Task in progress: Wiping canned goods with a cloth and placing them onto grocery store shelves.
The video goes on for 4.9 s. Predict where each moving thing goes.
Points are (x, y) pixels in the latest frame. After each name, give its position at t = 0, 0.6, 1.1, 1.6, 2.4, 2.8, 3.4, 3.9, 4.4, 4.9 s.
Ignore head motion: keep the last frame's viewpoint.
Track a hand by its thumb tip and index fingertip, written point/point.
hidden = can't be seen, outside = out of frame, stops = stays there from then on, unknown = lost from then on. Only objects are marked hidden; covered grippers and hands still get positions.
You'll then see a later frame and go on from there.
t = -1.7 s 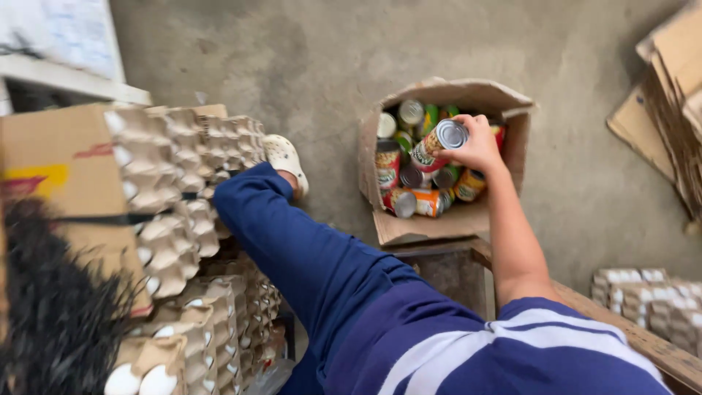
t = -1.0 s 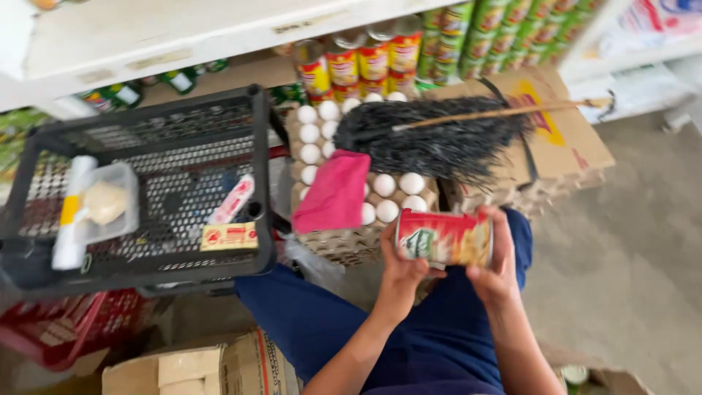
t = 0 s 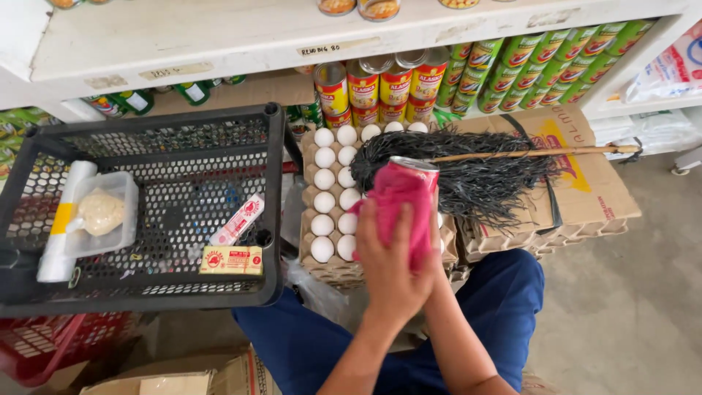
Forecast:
red Mayon can: (418, 192) (432, 216) (435, 221) (402, 260) (433, 225) (432, 223) (415, 253) (412, 255) (412, 253) (416, 245)
pink cloth: (395, 214) (405, 246) (401, 237) (366, 223) (405, 235) (413, 252) (376, 216) (374, 221) (370, 229) (384, 278)
left hand: (422, 243)/(389, 203) (427, 268)/(409, 227) (416, 258)/(408, 227) (357, 246)/(364, 217) (421, 253)/(411, 224) (444, 281)/(431, 246) (374, 233)/(376, 206) (371, 237)/(370, 210) (378, 245)/(366, 217) (403, 292)/(381, 261)
right hand: (432, 197)/(411, 186) (448, 223)/(443, 197) (452, 228)/(446, 198) (438, 231)/(411, 219) (438, 227)/(438, 197) (457, 220)/(446, 195) (440, 254)/(417, 208) (432, 243)/(416, 210) (437, 234)/(420, 214) (446, 229)/(430, 207)

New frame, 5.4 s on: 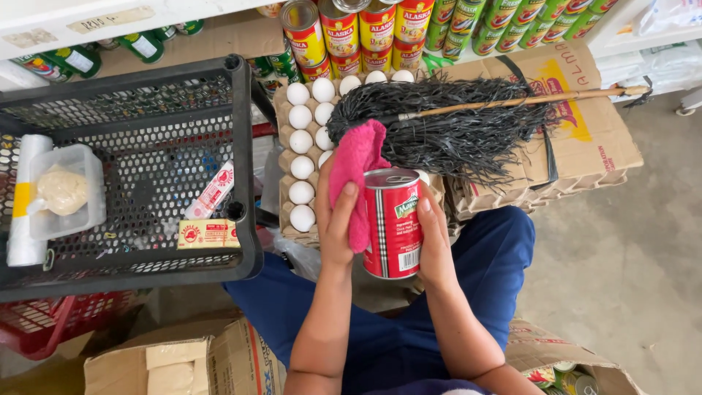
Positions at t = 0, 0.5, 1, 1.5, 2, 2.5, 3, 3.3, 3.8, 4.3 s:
red Mayon can: (392, 224) (390, 223) (384, 215) (423, 220) (468, 208) (526, 208) (640, 113) outside outside outside
pink cloth: (355, 176) (355, 225) (347, 218) (393, 203) (440, 224) (538, 200) outside outside outside outside
left hand: (352, 183)/(349, 150) (353, 235)/(354, 203) (350, 229)/(344, 191) (392, 212)/(385, 173) (446, 244)/(442, 207) (539, 216)/(549, 170) outside outside unknown
right hand: (426, 198)/(404, 175) (424, 199)/(408, 175) (412, 199)/(405, 176) (437, 204)/(422, 185) (514, 183)/(469, 159) (584, 189)/(528, 145) (695, 91)/(640, 70) outside outside outside

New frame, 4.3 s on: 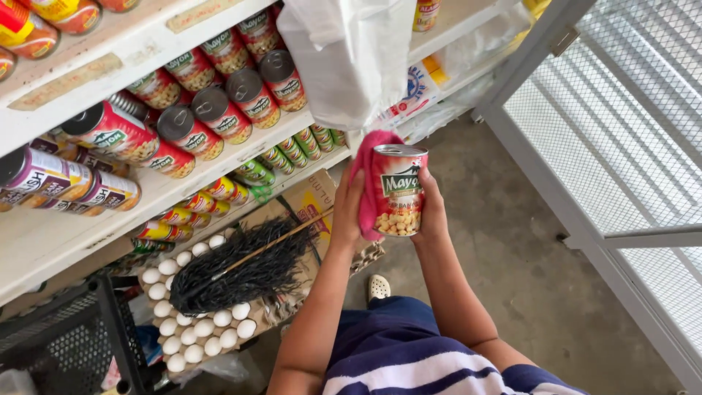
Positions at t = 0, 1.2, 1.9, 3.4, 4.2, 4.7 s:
red Mayon can: (398, 191) (406, 208) (405, 226) (294, 270) (197, 287) (213, 319)
pink cloth: (367, 179) (375, 207) (378, 195) (249, 263) (126, 310) (153, 330)
left hand: (359, 172)/(366, 157) (387, 213)/(375, 185) (375, 196)/(377, 172) (243, 256)/(239, 238) (168, 310)/(165, 300) (187, 328)/(184, 314)
right hand: (426, 169)/(404, 160) (412, 198)/(424, 168) (445, 201)/(409, 187) (272, 293)/(298, 236) (190, 305)/(187, 268) (206, 330)/(202, 300)

